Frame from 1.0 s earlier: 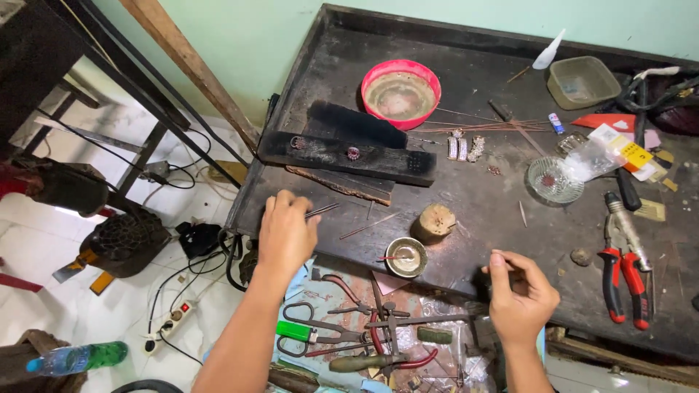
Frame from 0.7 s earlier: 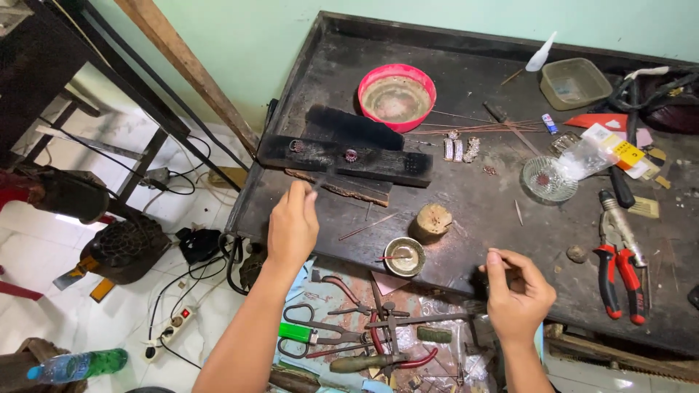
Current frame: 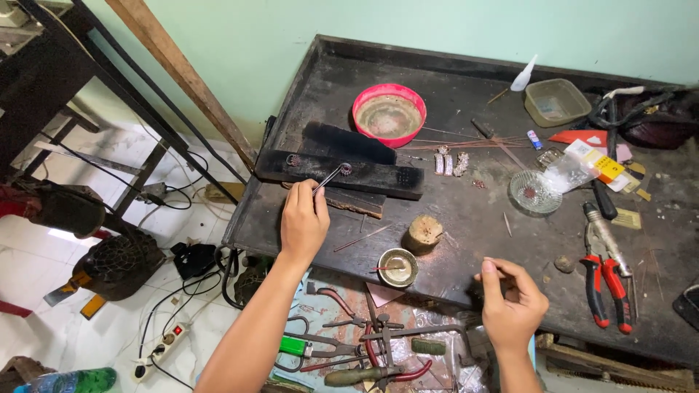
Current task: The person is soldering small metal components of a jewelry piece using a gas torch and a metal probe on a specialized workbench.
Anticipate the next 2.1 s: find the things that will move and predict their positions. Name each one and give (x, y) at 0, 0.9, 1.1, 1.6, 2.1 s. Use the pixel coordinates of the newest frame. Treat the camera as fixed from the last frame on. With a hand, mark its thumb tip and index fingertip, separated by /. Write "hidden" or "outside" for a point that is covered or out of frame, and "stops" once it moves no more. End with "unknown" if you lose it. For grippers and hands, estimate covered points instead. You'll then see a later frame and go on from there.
metal tweezers: (325, 181) (264, 164) (261, 162) (339, 228) (339, 225)
small round jewelry setting: (345, 169) (285, 162) (296, 159) stops
left hand: (319, 191)/(317, 187) (263, 163)/(264, 167) (260, 166)/(258, 166) (329, 232)/(333, 229) (328, 230)/(331, 225)
right hand: (489, 264)/(488, 262) (487, 263)/(486, 262) (485, 264)/(485, 264) (517, 241)/(521, 233) (525, 213)/(528, 209)

